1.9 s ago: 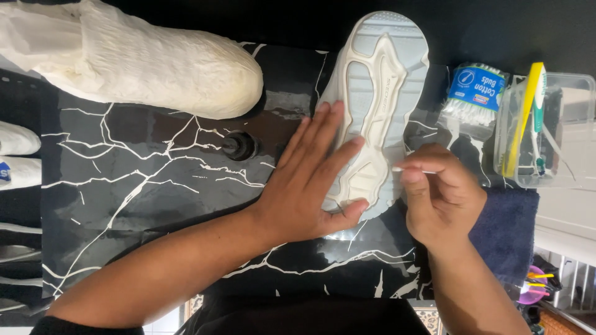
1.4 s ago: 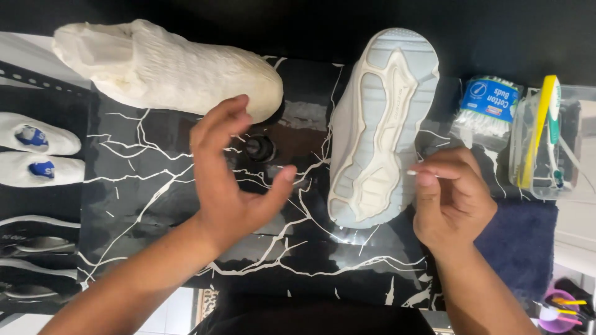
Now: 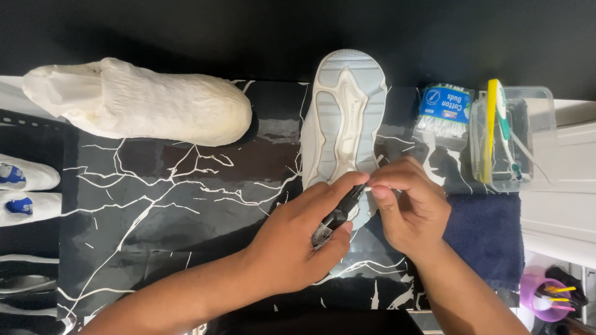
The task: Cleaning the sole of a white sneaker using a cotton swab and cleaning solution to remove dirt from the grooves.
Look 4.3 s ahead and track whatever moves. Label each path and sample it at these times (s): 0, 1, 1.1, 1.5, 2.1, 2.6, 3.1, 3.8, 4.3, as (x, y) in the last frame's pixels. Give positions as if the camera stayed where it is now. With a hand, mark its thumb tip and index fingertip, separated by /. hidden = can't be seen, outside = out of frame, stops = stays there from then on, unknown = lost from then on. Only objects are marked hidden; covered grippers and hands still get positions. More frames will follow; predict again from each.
white cotton swab: (372, 189) (369, 193) (368, 193) (370, 193) (381, 188) (381, 187) (379, 188) (354, 188) (355, 190)
small black spray bottle: (337, 217) (338, 220) (338, 221) (337, 222) (219, 154) (216, 164) stops
left hand: (347, 229)/(360, 173) (345, 229)/(359, 180) (345, 231)/(359, 183) (346, 232)/(361, 179) (251, 160)/(224, 116) (235, 213)/(212, 173) (348, 214)/(352, 143) (353, 210)/(352, 140) (353, 211)/(351, 140)
right hand: (377, 186)/(371, 186) (373, 190)/(367, 188) (373, 191)/(367, 190) (375, 192)/(370, 191) (376, 186)/(371, 187) (377, 186)/(371, 187) (371, 186)/(370, 186) (356, 193)/(360, 189) (354, 195)/(365, 193)

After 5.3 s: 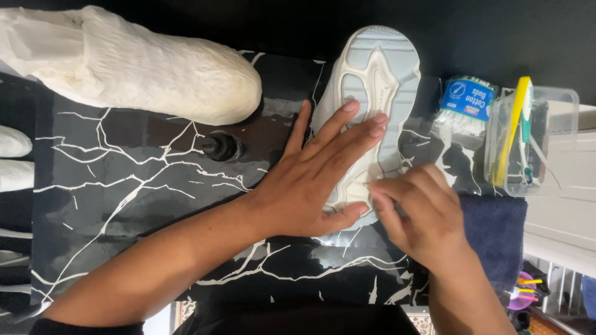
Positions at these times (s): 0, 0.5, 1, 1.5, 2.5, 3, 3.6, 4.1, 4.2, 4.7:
white cotton swab: (366, 184) (373, 187) (364, 184) (357, 183) (373, 186) (376, 175) (376, 178) (364, 184) stops
right hand: (374, 193)/(375, 185) (377, 195)/(378, 188) (368, 192)/(373, 185) (363, 188)/(364, 183) (378, 193)/(384, 191) (384, 182)/(384, 176) (380, 186)/(383, 181) (368, 192)/(372, 187) (375, 193)/(377, 190) (374, 190)/(377, 187)

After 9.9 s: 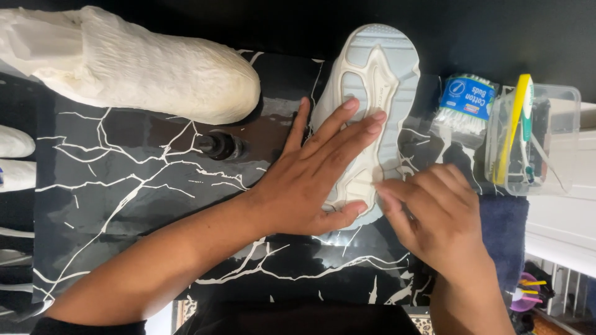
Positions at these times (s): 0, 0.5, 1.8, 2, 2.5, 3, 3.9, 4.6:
white cotton swab: (374, 184) (370, 184) (355, 180) (357, 180) (361, 181) (365, 182) hidden hidden
right hand: (382, 190)/(384, 188) (378, 190)/(379, 188) (367, 184)/(366, 184) (371, 185)/(375, 186) (367, 186)/(371, 186) (372, 187)/(375, 183) (363, 187)/(364, 184) (361, 184)/(359, 184)

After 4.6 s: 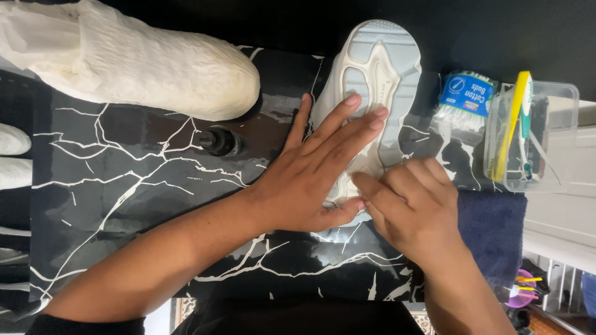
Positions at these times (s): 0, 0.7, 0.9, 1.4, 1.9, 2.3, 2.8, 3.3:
left hand: (364, 201)/(376, 126) (362, 201)/(374, 124) (367, 200)/(374, 122) (362, 199)/(374, 124) (364, 201)/(376, 121) (361, 200)/(376, 124) (371, 195)/(381, 153) (371, 183)/(368, 179)
right hand: (361, 180)/(359, 180) (359, 179)/(362, 175) (364, 185)/(369, 180) (356, 184)/(362, 177) (378, 181)/(402, 208) (359, 173)/(362, 179) (387, 182)/(385, 174) (385, 184)/(381, 178)

